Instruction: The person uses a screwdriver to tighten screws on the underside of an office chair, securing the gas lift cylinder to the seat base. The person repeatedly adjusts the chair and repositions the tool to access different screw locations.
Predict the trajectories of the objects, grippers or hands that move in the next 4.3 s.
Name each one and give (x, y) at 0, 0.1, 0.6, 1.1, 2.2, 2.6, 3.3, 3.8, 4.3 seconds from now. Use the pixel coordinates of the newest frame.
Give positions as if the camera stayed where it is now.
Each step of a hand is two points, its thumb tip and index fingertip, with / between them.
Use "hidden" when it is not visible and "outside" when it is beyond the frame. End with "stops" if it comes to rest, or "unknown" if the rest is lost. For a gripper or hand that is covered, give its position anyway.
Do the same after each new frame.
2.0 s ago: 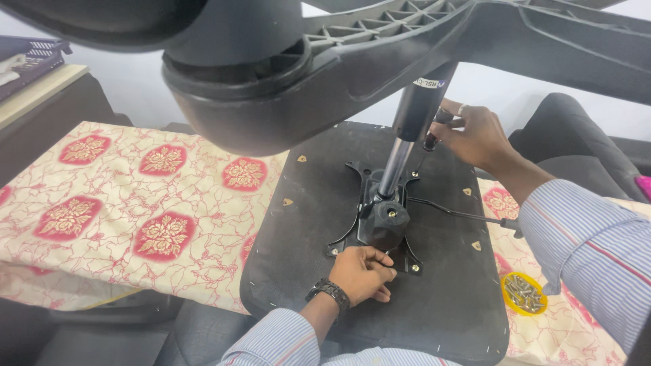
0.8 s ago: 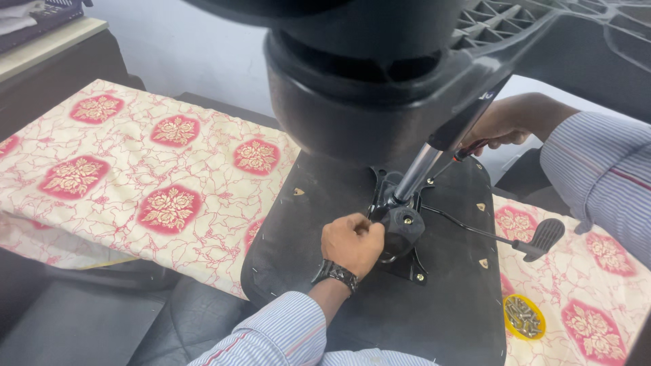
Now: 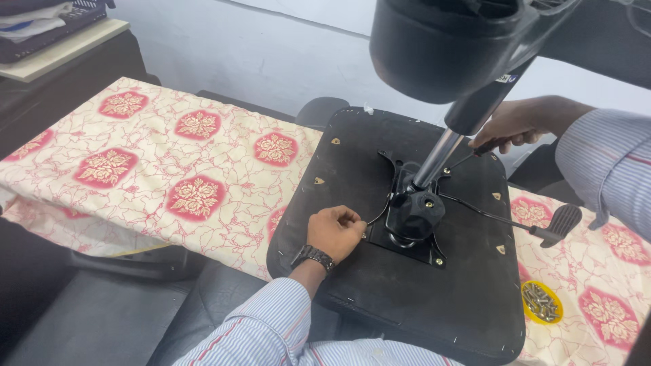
red and black screwdriver: (478, 151) (481, 153) (473, 154) (480, 158) (451, 248) (346, 217) (334, 212) (327, 215) (331, 218)
left hand: (360, 223)/(357, 222) (360, 224)/(357, 222) (361, 227)/(358, 225) (364, 232)/(359, 230) (434, 265)/(421, 268) (348, 241)/(342, 235) (336, 232)/(329, 230) (331, 232)/(322, 232) (334, 236)/(325, 236)
right hand: (479, 149)/(491, 144) (480, 147)/(489, 143) (487, 150)/(476, 144) (483, 150)/(502, 147) (479, 185)/(476, 197) (448, 170)/(463, 178) (442, 171)/(452, 184) (444, 178)/(452, 186) (442, 175)/(452, 180)

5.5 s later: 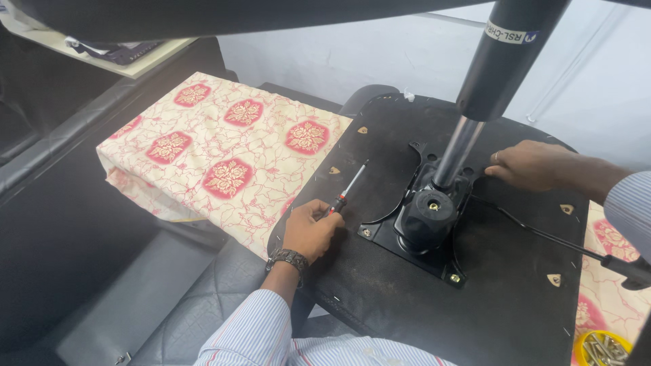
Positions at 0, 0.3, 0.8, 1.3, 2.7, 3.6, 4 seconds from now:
red and black screwdriver: (340, 200) (344, 200) (344, 200) (343, 200) (555, 162) hidden hidden
left hand: (341, 219)/(336, 220) (344, 220)/(338, 219) (344, 220)/(338, 219) (342, 220)/(338, 218) (515, 188)/(514, 173) (541, 156)/(532, 148) (546, 147)/(534, 138)
right hand: (491, 171)/(503, 174) (493, 167)/(513, 174) (495, 169)/(509, 176) (492, 174)/(502, 175) (514, 158)/(509, 165) (543, 156)/(526, 165) (543, 159)/(529, 167)

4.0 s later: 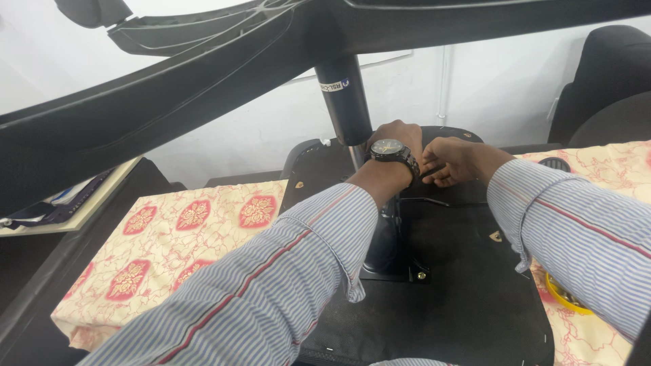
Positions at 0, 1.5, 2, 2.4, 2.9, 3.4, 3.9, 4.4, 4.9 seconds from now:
red and black screwdriver: hidden (404, 115) (400, 112) (399, 115) (400, 114) (405, 109) (398, 109) (410, 100) (398, 109)
left hand: (412, 150)/(404, 146) (419, 110)/(405, 108) (412, 107)/(402, 91) (418, 106)/(399, 108) (407, 100)/(393, 101) (413, 103)/(403, 95) (410, 97)/(394, 84) (418, 95)/(410, 84) (413, 95)/(398, 102)
right hand: (426, 154)/(420, 165) (404, 159)/(409, 162) (401, 151)/(411, 160) (400, 143)/(409, 162) (407, 174)/(407, 167) (399, 175)/(399, 160) (409, 173)/(404, 159) (414, 166)/(411, 157) (410, 170)/(407, 162)

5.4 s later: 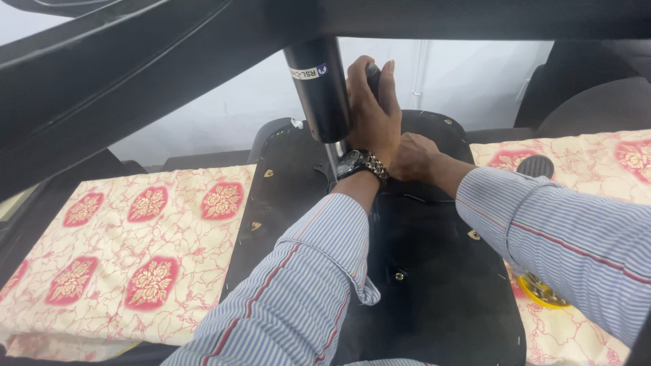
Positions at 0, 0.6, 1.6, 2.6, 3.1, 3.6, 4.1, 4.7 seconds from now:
red and black screwdriver: (374, 86) (381, 90) (393, 101) (426, 151) (400, 197) (323, 194) (314, 135) (333, 98)
left hand: (389, 66)/(372, 62) (399, 73)/(384, 66) (415, 81)/(398, 75) (452, 147)/(424, 112) (420, 203)/(406, 176) (347, 200)/(339, 194) (342, 129)/(335, 129) (359, 110)/(350, 107)
right hand: (388, 165)/(394, 166) (387, 168)/(386, 162) (393, 169)/(401, 166) (428, 179)/(430, 166) (415, 187)/(420, 179) (558, 288)/(563, 277) (553, 276)/(574, 272) (569, 271)/(579, 264)

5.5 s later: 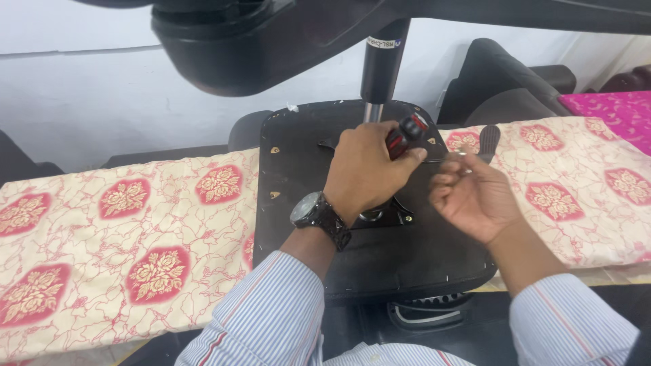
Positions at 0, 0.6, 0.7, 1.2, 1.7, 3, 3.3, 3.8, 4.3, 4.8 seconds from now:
red and black screwdriver: (399, 142) (355, 170) (350, 166) (339, 168) (320, 168) (408, 195) (380, 173) (371, 166) (371, 166) (419, 165)
small metal screw: (454, 156) (384, 177) (379, 176) (371, 171) (351, 169) (319, 183) (305, 180) (292, 191) (296, 192) (303, 150)
left hand: (418, 150)/(400, 143) (385, 174)/(380, 174) (377, 172)/(371, 173) (370, 165)/(365, 163) (352, 164)/(343, 171) (320, 187)/(314, 176) (306, 177)/(304, 176) (294, 192)/(289, 184) (298, 192)/(290, 184) (303, 151)/(298, 144)
right hand: (466, 145)/(460, 158) (392, 180)/(380, 189) (385, 181)/(377, 187) (373, 175)/(366, 183) (355, 176)/(352, 177) (374, 148)/(379, 168) (360, 161)/(364, 169) (351, 177)/(367, 178) (352, 176)/(367, 170) (429, 134)/(420, 138)

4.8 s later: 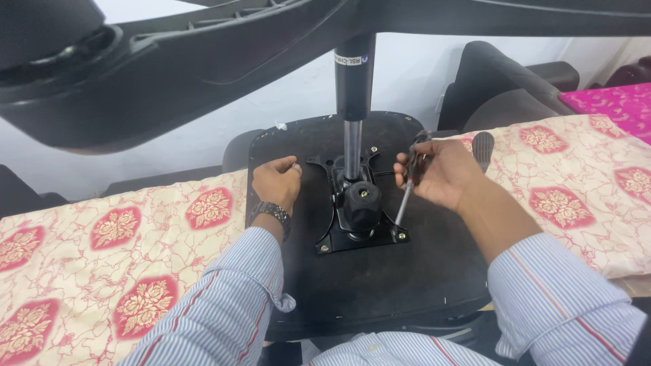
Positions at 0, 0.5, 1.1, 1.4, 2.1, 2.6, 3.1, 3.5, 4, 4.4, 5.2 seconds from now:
red and black screwdriver: (412, 175) (464, 121) (448, 120) (442, 115) (390, 94) (391, 102) (415, 96) (330, 96) (321, 97) (319, 95) (311, 96)
small metal screw: (297, 165) (303, 151) (311, 145) (310, 143) (314, 147) (310, 143) stops
left hand: (297, 166)/(291, 158) (302, 153)/(298, 145) (309, 146)/(308, 140) (311, 144)/(309, 138) (314, 146)/(310, 141) (311, 141)/(308, 140) stops
right hand: (420, 144)/(411, 147) (476, 104)/(486, 111) (456, 99)/(469, 108) (431, 98)/(443, 90) (346, 93)/(358, 98) (357, 97)/(367, 101) (412, 62)/(414, 54) (321, 84)/(326, 84) (319, 84)/(335, 79) (312, 83)/(321, 88) (310, 87)/(309, 84)

